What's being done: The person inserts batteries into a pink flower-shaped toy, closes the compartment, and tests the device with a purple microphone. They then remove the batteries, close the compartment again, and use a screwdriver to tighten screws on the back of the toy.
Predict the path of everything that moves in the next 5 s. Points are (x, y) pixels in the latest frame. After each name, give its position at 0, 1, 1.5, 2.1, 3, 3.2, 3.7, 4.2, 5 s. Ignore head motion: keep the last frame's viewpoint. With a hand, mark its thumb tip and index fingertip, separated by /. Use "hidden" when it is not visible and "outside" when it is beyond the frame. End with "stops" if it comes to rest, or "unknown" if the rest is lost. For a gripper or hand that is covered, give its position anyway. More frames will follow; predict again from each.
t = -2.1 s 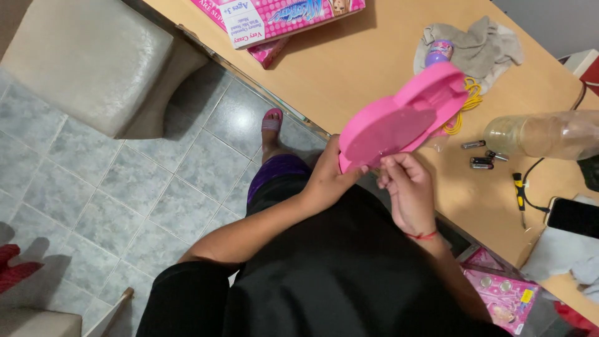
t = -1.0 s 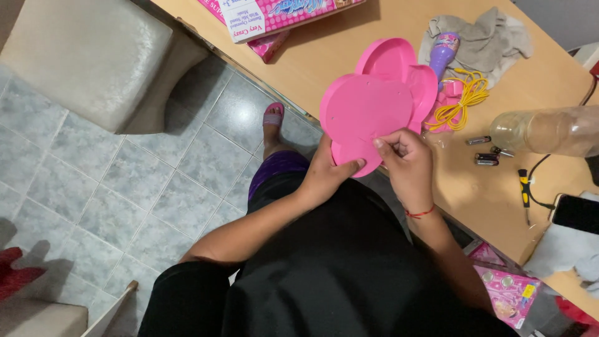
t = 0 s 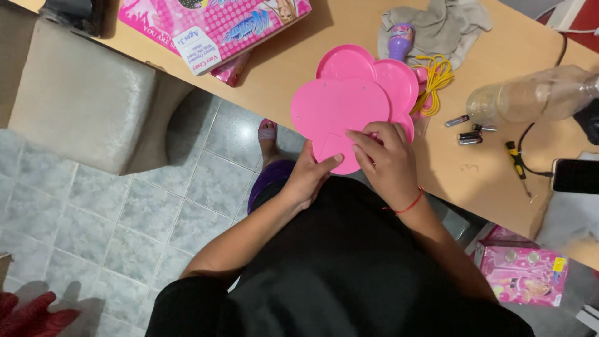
pink flower-shaped toy: (355, 108) (336, 88) (326, 64) (309, 43) (288, 38) (286, 37) (293, 36) (304, 35) (312, 32)
yellow and black screwdriver: (518, 166) (440, 117) (364, 69) (299, 31) (266, 19) (263, 14) (269, 16) (285, 12) (301, 7)
left hand: (343, 154)/(331, 133) (327, 137)/(317, 115) (304, 115)/(301, 88) (281, 97)/(285, 69) (252, 84)/(264, 59) (251, 84)/(263, 58) (258, 84)/(268, 58) (268, 79)/(274, 61) (278, 80)/(283, 57)
right hand: (356, 142)/(348, 130) (525, 156)/(528, 149) (391, 63)/(380, 63) (328, 29)/(325, 20) (278, 12)/(295, 3) (297, 14)/outside (305, 7)/(295, 10) (323, 6)/(312, 7) (338, 3)/(328, 2)

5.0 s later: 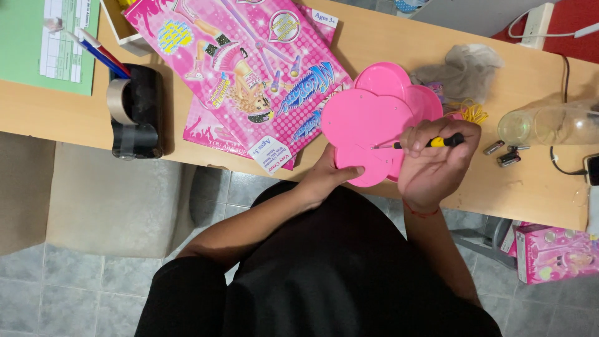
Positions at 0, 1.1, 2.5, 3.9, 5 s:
pink flower-shaped toy: (381, 122) (381, 123) (376, 122) (362, 109) (369, 117)
yellow and black screwdriver: (426, 143) (423, 141) (399, 152) (390, 161) (384, 176)
left hand: (362, 169)/(352, 143) (363, 169)/(352, 143) (360, 169)/(349, 140) (347, 159)/(331, 127) (341, 162)/(333, 133)
right hand: (472, 145)/(448, 135) (464, 139)/(441, 133) (408, 143)/(429, 151) (405, 170)/(418, 182) (375, 182)/(391, 172)

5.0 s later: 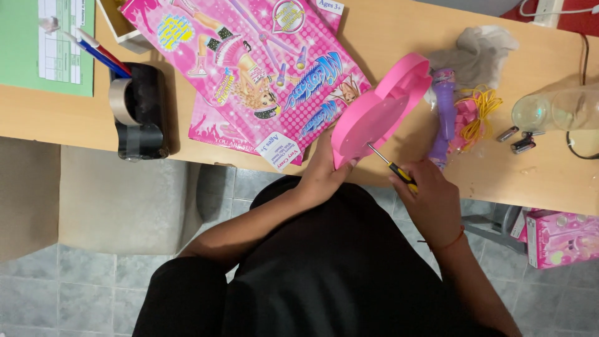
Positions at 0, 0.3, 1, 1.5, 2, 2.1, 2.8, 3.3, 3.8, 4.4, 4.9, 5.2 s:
pink flower-shaped toy: (380, 110) (374, 113) (376, 116) (382, 123) (393, 114) (402, 115) (453, 137) (479, 150) (491, 164) (433, 149) (457, 153) (460, 164)
yellow and black screwdriver: (397, 170) (388, 170) (382, 168) (392, 184) (434, 177) (448, 178) (462, 194) (476, 200) (479, 208) (502, 194) (559, 188) (569, 176)
left hand: (352, 158)/(343, 129) (354, 157)/(339, 123) (348, 164)/(339, 138) (346, 169)/(339, 138) (363, 167)/(352, 137) (369, 167)/(358, 137) (415, 187)/(398, 153) (439, 199)/(430, 176) (448, 210)/(445, 190) (412, 199)/(390, 177) (427, 193)/(413, 173) (434, 189)/(421, 176)
right hand: (387, 177)/(403, 167) (385, 176)/(397, 174) (379, 175)/(393, 173) (391, 176)/(386, 183) (434, 188)/(431, 176) (452, 187)/(444, 176) (469, 202)/(469, 197) (482, 207)/(477, 199) (487, 203)/(475, 205) (512, 201)/(507, 195) (559, 196)/(564, 193) (568, 186)/(577, 174)

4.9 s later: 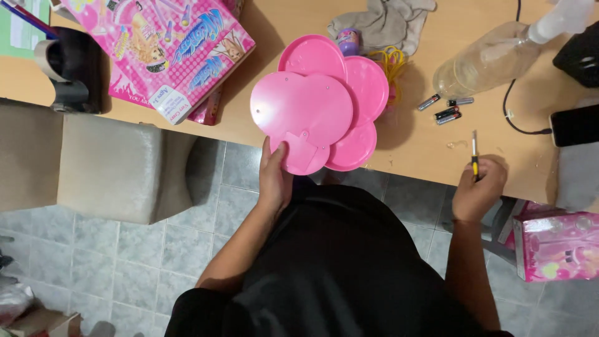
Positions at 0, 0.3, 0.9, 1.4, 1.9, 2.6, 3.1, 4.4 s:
pink flower-shaped toy: (320, 105) (328, 117) (340, 157) (313, 123) (254, 112) (176, 102) (193, 103) (154, 74)
yellow and black screwdriver: (475, 161) (486, 148) (476, 152) (476, 152) hidden hidden hidden hidden
pink illustrated toy box: (157, 40) (157, 40) (157, 40) (157, 40) outside outside outside outside
left hand: (284, 143)/(283, 126) (294, 140)/(293, 131) (298, 178)/(293, 163) (197, 114)/(190, 91) (65, 67)/(39, 47) outside outside (30, 46)/outside
right hand: (472, 169)/(474, 164) (484, 159)/(489, 144) (438, 148)/(403, 135) (331, 153)/(335, 113) (277, 140)/(279, 105) (195, 118)/(208, 75) (209, 121)/(228, 74) (180, 75)/(179, 68)

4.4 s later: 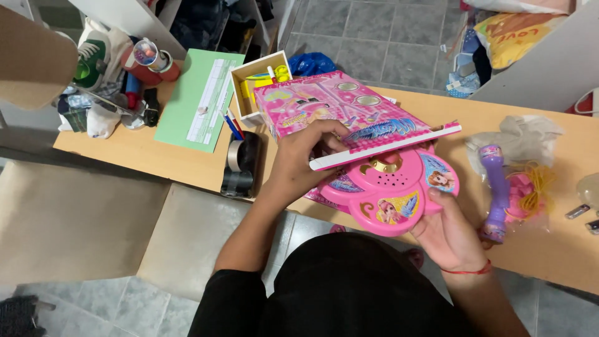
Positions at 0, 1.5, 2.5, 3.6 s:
pink flower-shaped toy: (388, 180) (358, 173) (334, 152) (343, 165)
pink illustrated toy box: (342, 117) (337, 106) (332, 108) (339, 118)
left hand: (347, 162)/(345, 133) (323, 146)/(318, 123) (309, 143)/(294, 130) (324, 157)/(308, 152)
right hand: (432, 185)/(409, 176) (411, 159)/(382, 162) (343, 177)/(339, 149) (361, 172)/(363, 149)

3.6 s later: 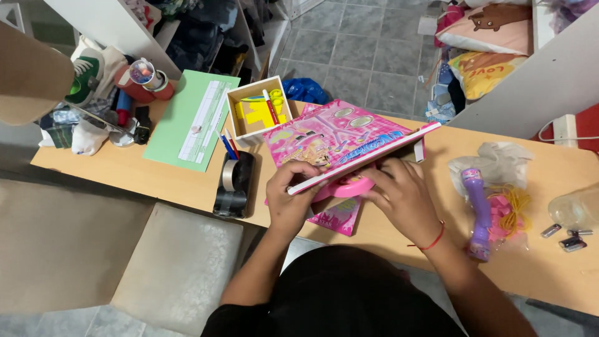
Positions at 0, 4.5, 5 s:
pink flower-shaped toy: (344, 187) hidden (422, 241)
right hand: (362, 194)/(364, 172) (527, 270)/(525, 270) (471, 283)/(457, 260)

